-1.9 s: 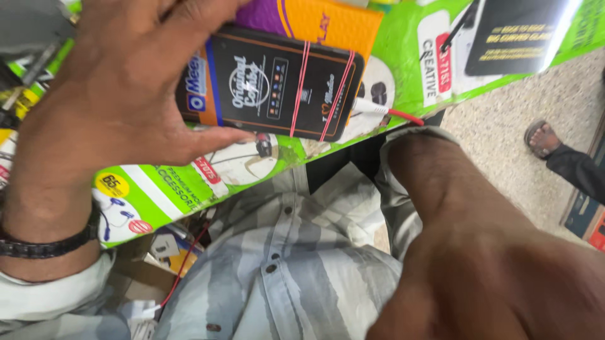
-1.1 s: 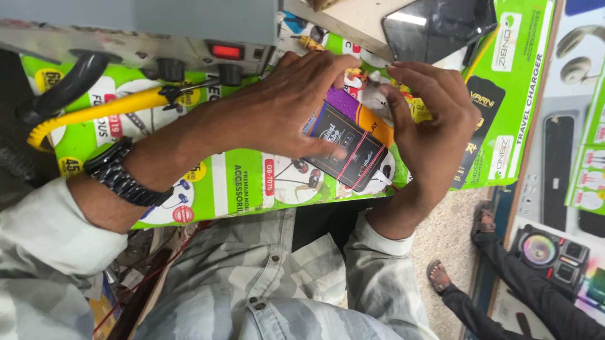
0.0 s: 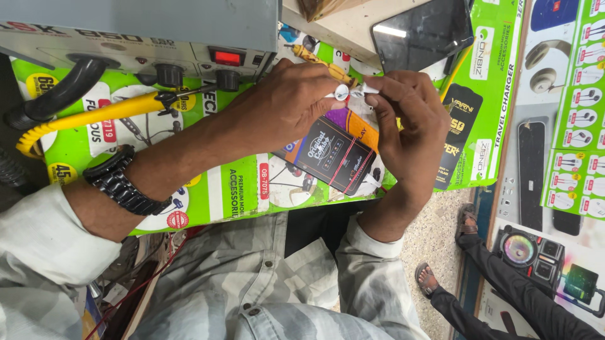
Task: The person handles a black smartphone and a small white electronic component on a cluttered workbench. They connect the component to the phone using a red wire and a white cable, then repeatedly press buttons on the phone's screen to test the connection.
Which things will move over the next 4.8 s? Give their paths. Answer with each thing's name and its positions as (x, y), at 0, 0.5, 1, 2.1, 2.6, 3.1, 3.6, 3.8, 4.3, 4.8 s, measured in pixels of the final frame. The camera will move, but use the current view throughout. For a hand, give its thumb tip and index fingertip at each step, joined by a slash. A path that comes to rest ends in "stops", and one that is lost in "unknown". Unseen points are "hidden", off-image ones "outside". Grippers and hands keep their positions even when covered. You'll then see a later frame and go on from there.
small white earbud component: (357, 91) (346, 92) (350, 93) (361, 91) (371, 87) (373, 86) (369, 89) (366, 90) (363, 92) (374, 79)
left hand: (340, 105)/(333, 95) (348, 109)/(352, 77) (347, 109)/(359, 80) (349, 106)/(362, 79) (356, 95)/(361, 75) (360, 96)/(356, 76) (354, 108)/(371, 74) (358, 104)/(364, 82) (358, 105)/(357, 84) (369, 92)/(379, 70)
right hand: (370, 99)/(373, 82) (364, 100)/(366, 79) (357, 108)/(376, 70) (373, 100)/(383, 94) (371, 102)/(384, 96) (376, 99)/(391, 93) (370, 100)/(382, 95) (371, 101)/(382, 95) (371, 100)/(384, 95) (374, 97)/(388, 86)

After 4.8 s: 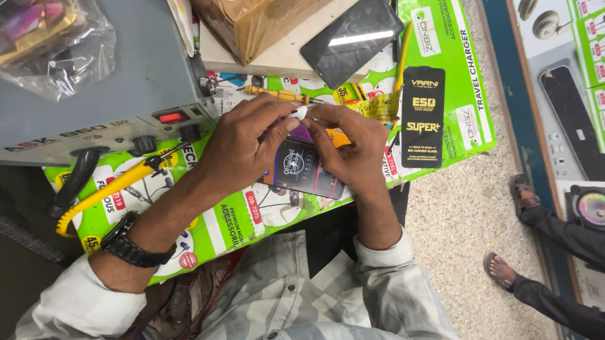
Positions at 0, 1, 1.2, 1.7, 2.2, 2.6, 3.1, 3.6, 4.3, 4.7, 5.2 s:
small white earbud component: (300, 112) (295, 117) (294, 118) (293, 118) (292, 122) (297, 119) (296, 126) stops
left hand: (297, 125)/(296, 107) (289, 127)/(296, 106) (287, 131)/(296, 107) (286, 129)/(296, 105) (291, 131)/(300, 107) (288, 133)/(304, 110) (278, 140)/(307, 117) (284, 131)/(298, 111) stops
right hand: (312, 124)/(316, 112) (306, 127)/(311, 113) (308, 125)/(313, 112) (310, 124)/(312, 115) (301, 131)/(306, 119) (303, 132)/(306, 120) (305, 131)/(309, 121) (301, 135)/(307, 125) (305, 129)/(309, 123) stops

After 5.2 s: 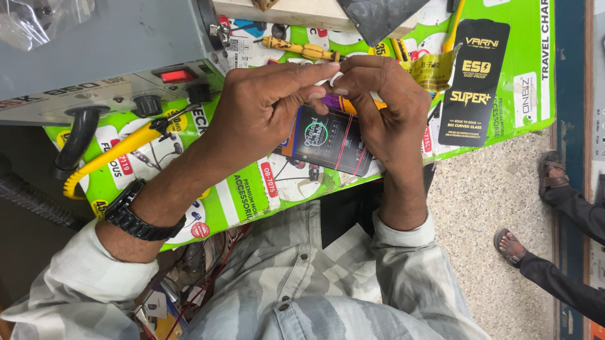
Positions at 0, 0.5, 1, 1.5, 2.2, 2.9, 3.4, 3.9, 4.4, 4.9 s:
small white earbud component: (335, 79) (332, 76) (336, 77) (338, 81) (338, 79) (339, 86) (344, 94) (340, 91) stops
left hand: (318, 89)/(333, 65) (317, 84)/(329, 61) (318, 83)/(330, 61) (323, 90)/(331, 66) (318, 80)/(323, 67) (322, 90)/(323, 70) (327, 100)/(325, 78) (325, 101)/(324, 76) (326, 100)/(323, 81) (329, 105)/(318, 87)
right hand: (343, 82)/(344, 79) (345, 84)/(352, 73) (358, 86)/(376, 70) (360, 87)/(391, 80) (352, 89)/(390, 104) (356, 96)/(420, 86) (364, 91)/(412, 77) (360, 93)/(411, 79) (354, 94)/(399, 98) (343, 105)/(385, 102)

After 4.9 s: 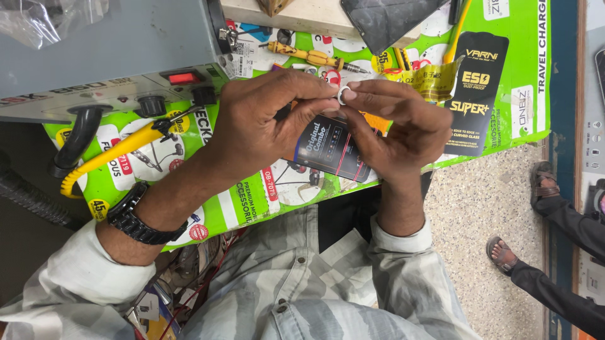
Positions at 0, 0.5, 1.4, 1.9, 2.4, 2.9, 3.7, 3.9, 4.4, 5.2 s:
black smartphone with Meetoo screen film and rubber bands: (325, 144) (325, 144) (325, 144) (320, 150) (389, 81) (369, 81) (355, 57) (346, 68) (351, 74) (361, 83)
small white earbud component: (344, 94) (342, 94) (365, 92) (377, 90) hidden hidden hidden hidden hidden hidden
left hand: (333, 110)/(323, 92) (331, 107)/(319, 95) (305, 82)/(302, 56) (321, 81)/(314, 58) (346, 134)/(354, 54) (341, 110)/(345, 74) (332, 85)/(337, 34) (317, 63)/(326, 33) (314, 64)/outside (327, 78)/outside
right hand: (345, 110)/(387, 108) (348, 104)/(388, 75) (322, 125)/(329, 97) (340, 187)/(341, 128) (359, 103)/(440, 129) (332, 115)/(420, 132) (332, 121)/(416, 61) (367, 112)/(355, 50) (404, 76)/(335, 70) (411, 79)/(375, 62)

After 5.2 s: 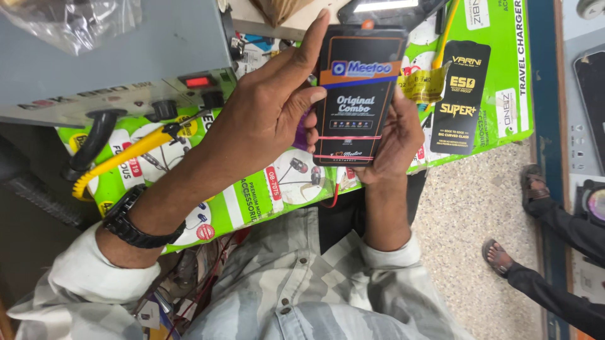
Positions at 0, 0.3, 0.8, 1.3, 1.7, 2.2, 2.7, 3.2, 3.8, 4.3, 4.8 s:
black smartphone with Meetoo screen film and rubber bands: (357, 96) (385, 96) (381, 99) (375, 98) (373, 98) (374, 100) (377, 105) (376, 102) (375, 101) (376, 103) (374, 106)
left hand: (326, 92)/(325, 10) (345, 153)/(353, 37) (332, 160)/(354, 52) (324, 146)/(349, 50) (325, 144)/(349, 51) (327, 146)/(351, 53) (326, 151)/(351, 60) (324, 169)/(348, 52) (321, 172)/(349, 53) (323, 171)/(351, 53) (324, 179)/(353, 52)
right hand: (405, 91)/(371, 77) (418, 98)/(368, 76) (428, 99)/(392, 81) (415, 109)/(382, 84) (415, 112)/(377, 82) (417, 105)/(382, 81) (419, 107)/(376, 82) (415, 102)/(377, 84) (416, 102)/(382, 82) stops

